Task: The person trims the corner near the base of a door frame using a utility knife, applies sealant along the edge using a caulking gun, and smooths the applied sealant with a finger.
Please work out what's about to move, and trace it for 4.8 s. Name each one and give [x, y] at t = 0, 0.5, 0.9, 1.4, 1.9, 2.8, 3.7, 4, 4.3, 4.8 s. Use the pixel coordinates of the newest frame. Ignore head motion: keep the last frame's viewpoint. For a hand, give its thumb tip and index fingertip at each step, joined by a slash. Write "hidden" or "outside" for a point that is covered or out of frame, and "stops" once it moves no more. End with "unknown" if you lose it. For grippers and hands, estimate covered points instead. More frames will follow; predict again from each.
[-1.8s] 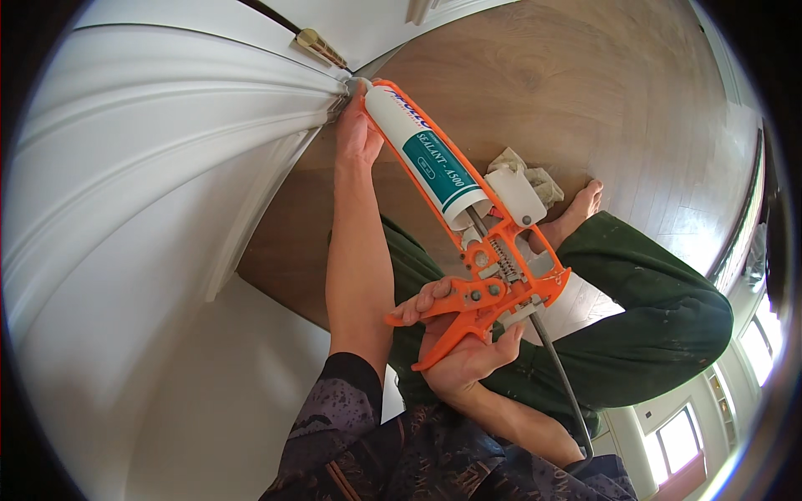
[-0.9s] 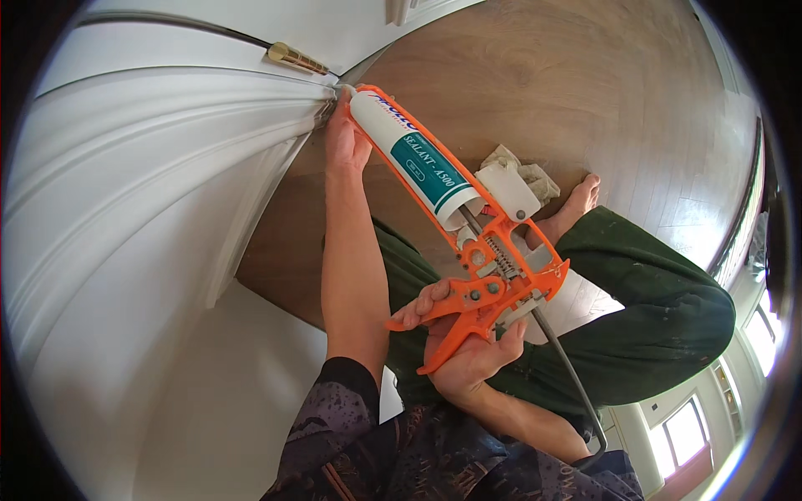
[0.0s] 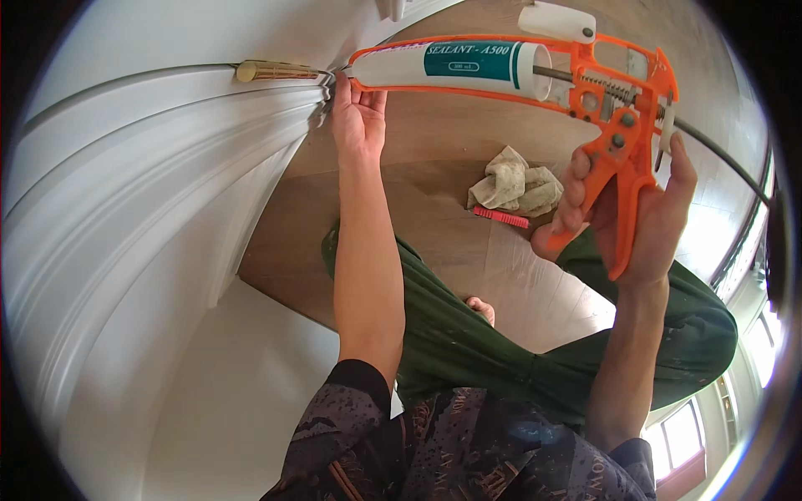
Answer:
orange caulking gun with sealant tube: [531, 71] [529, 48] [527, 41] [527, 39] [531, 91] [523, 133] [519, 159] [515, 165] [509, 193] [505, 199]
left hand: [339, 74]/[351, 64] [339, 75]/[347, 64] [337, 75]/[348, 66] [339, 76]/[350, 67] [342, 80]/[355, 74] [341, 88]/[356, 83] [346, 92]/[358, 88] [344, 93]/[355, 90] [345, 95]/[357, 91] [353, 90]/[364, 86]
right hand: [675, 137]/[585, 159] [678, 96]/[598, 124] [677, 87]/[598, 115] [680, 85]/[599, 114] [676, 164]/[576, 189] [648, 227]/[547, 231] [632, 259]/[532, 252] [621, 269]/[522, 268] [598, 296]/[505, 292] [590, 313]/[493, 296]

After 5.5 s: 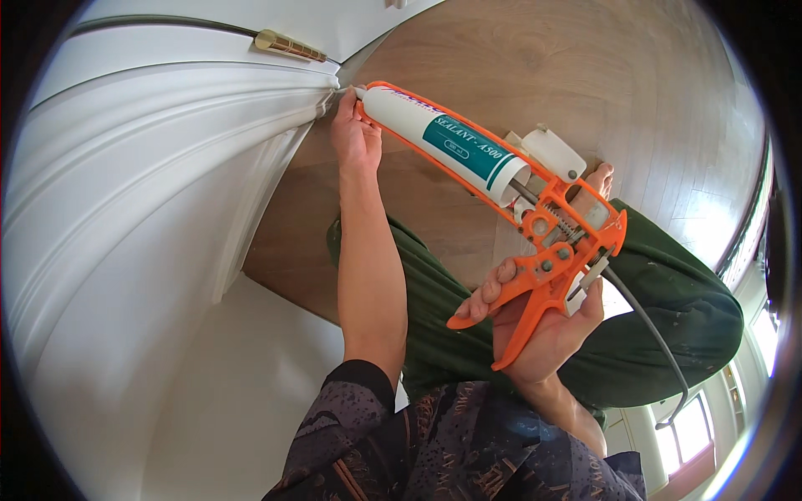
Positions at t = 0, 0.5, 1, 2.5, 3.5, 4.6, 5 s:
orange caulking gun with sealant tube: [508, 182] [499, 195] [473, 210] [482, 204] [497, 193] [469, 167] [504, 168]
right hand: [603, 280]/[506, 268] [588, 285]/[492, 278] [555, 306]/[458, 288] [570, 296]/[471, 284] [591, 282]/[491, 268] [581, 260]/[490, 257] [599, 254]/[509, 250]

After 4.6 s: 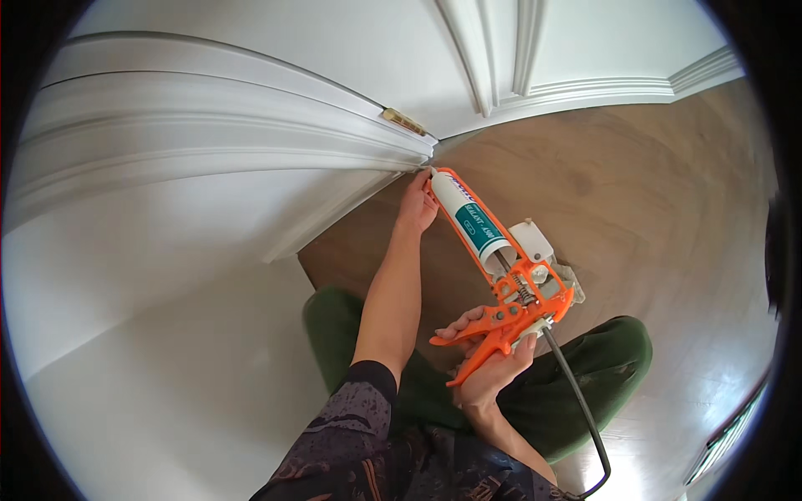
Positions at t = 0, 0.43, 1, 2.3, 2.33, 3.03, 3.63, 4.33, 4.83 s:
orange caulking gun with sealant tube: [496, 253] [519, 261] [517, 270] [719, 316] [709, 321] [638, 383] [638, 351] [480, 334] [474, 308]
left hand: [426, 169]/[436, 170] [440, 170]/[447, 171] [443, 174]/[449, 177] [593, 212]/[612, 221] [595, 223]/[614, 231] [559, 294]/[564, 291] [585, 259]/[592, 267] [429, 216]/[444, 222] [424, 194]/[441, 198]
right hand: [542, 333]/[478, 313] [561, 337]/[494, 312] [556, 341]/[485, 321] [729, 411]/[727, 391] [721, 410]/[722, 390] [626, 433]/[629, 420] [638, 395]/[646, 373] [510, 420]/[520, 370] [506, 390]/[520, 338]

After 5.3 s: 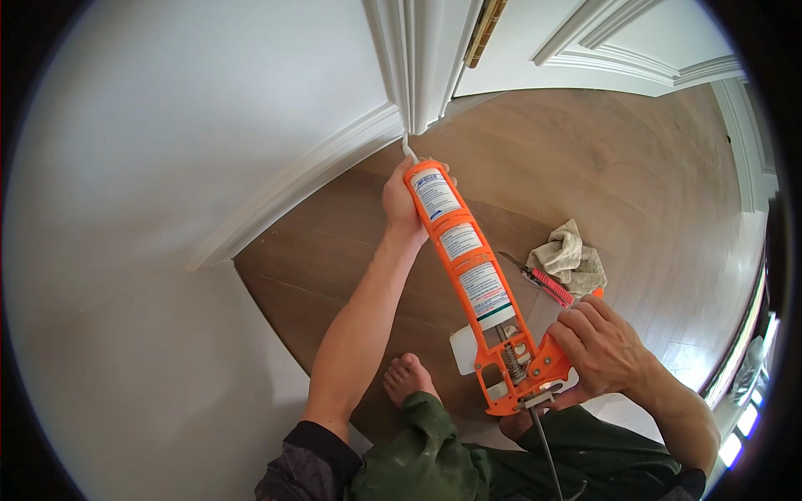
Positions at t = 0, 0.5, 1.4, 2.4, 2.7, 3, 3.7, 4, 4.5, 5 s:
orange caulking gun with sealant tube: [490, 303] [491, 300] [475, 304] [470, 307] [464, 312] [470, 306] stops
left hand: [408, 157]/[429, 163] [403, 153]/[425, 157] [396, 148]/[412, 152] [404, 147]/[420, 153] stops
right hand: [545, 407]/[560, 332] [552, 392]/[563, 324] [529, 413]/[552, 342] [515, 423]/[543, 349] unknown

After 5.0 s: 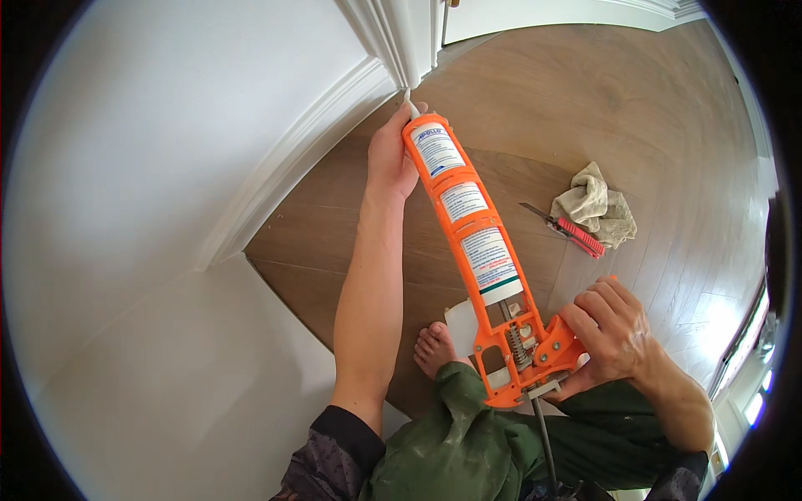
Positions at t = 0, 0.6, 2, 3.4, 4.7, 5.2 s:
orange caulking gun with sealant tube: [494, 272] [494, 271] [545, 252] [607, 191] [613, 187] [643, 239]
right hand: [542, 390]/[574, 316] [541, 391]/[572, 317] [612, 369]/[629, 273] [698, 199]/[675, 179] [691, 193]/[678, 178] [692, 327]/[696, 266]

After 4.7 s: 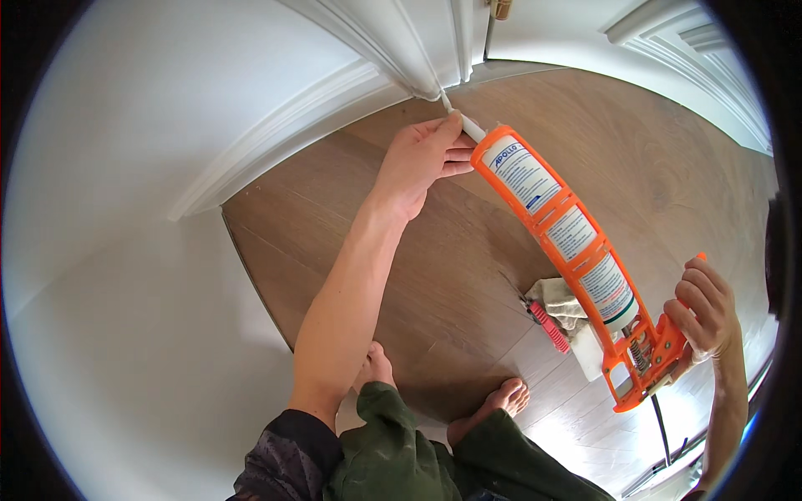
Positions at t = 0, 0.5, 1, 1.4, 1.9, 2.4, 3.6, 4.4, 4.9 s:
orange caulking gun with sealant tube: [606, 291] [614, 341] [578, 369] [587, 352] [581, 356] stops
left hand: [458, 112]/[480, 133] [569, 179]/[578, 203] [578, 258]/[569, 281] [589, 272]/[586, 275] [556, 302]/[552, 290] [530, 292]/[527, 285] [523, 293]/[521, 286] [520, 291]/[520, 282] [515, 287]/[513, 276]
right hand: [680, 327]/[675, 308] [626, 440]/[654, 387] [582, 446]/[591, 415] [639, 326]/[644, 299] [468, 126]/[464, 99] [419, 115]/[441, 80] [430, 89]/[434, 74] [445, 96]/[442, 83] [551, 260]/[556, 228]

